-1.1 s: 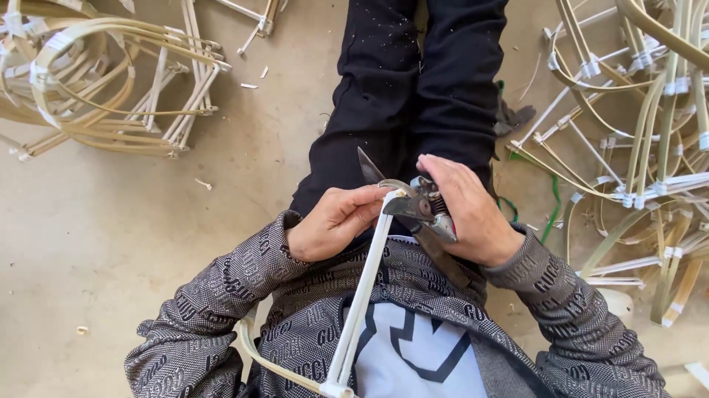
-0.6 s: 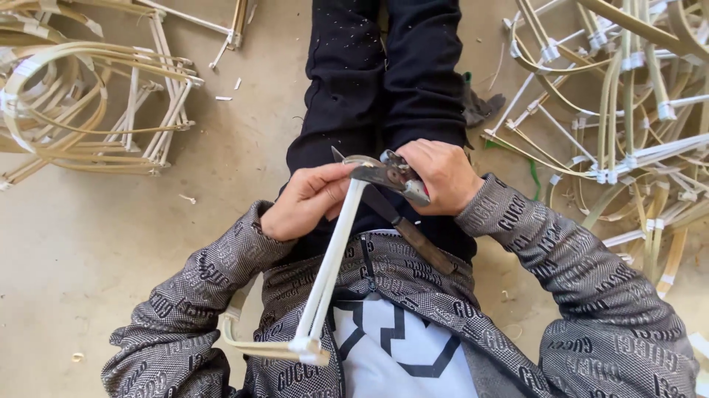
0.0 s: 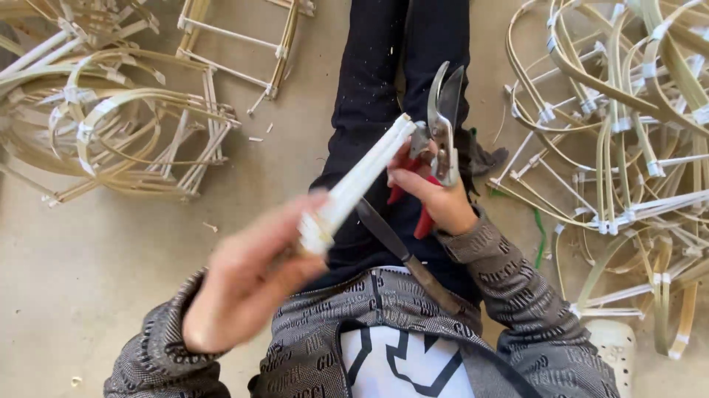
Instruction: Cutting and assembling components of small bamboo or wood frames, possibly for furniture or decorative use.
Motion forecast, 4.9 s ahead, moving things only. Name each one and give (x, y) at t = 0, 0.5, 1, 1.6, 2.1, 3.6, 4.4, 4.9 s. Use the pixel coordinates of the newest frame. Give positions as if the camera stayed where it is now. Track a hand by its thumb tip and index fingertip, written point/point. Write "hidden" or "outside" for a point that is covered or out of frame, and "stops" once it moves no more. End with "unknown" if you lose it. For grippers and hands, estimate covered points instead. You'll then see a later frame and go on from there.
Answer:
U-shaped bamboo frame with white crossbars: (357, 186) (333, 263) (365, 283) (362, 198) (397, 259) (403, 284) (354, 122) (406, 140)
red-handled pruning shears: (436, 149) (413, 171) (405, 191) (385, 156) (376, 149) stops
left hand: (297, 244)/(299, 183) (352, 182)/(365, 160) (348, 188)/(362, 171) (292, 124)/(287, 82) (380, 166)/(389, 121) (394, 180)/(406, 127) (271, 129)/(232, 75) (324, 222)/(322, 154)
right hand: (401, 174)/(398, 148) (388, 195)/(383, 165) (424, 184)/(424, 145) (402, 192)/(416, 130) (378, 160)/(403, 119) (410, 150)/(421, 134) (455, 136)/(440, 102) (436, 136)/(436, 106)

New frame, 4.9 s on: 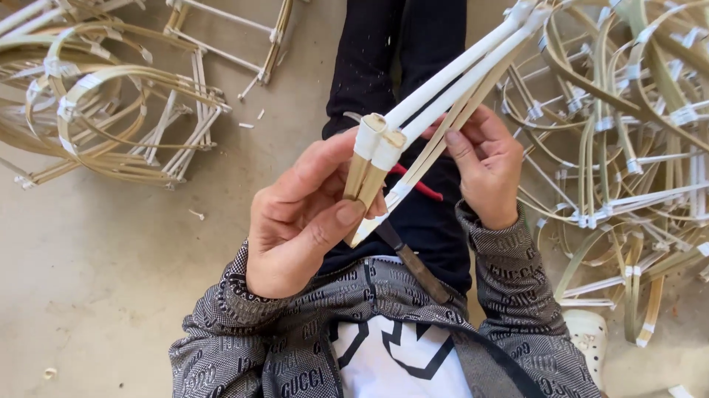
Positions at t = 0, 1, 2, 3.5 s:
U-shaped bamboo frame with white crossbars: (427, 133) (413, 121) (359, 93) (260, 66)
left hand: (353, 209)/(354, 139) (279, 129)/(310, 87) (341, 177)/(350, 162) (291, 181)/(292, 169)
right hand: (448, 132)/(449, 103) (483, 178)/(508, 143) (458, 148)/(474, 108) (506, 176)/(508, 170)

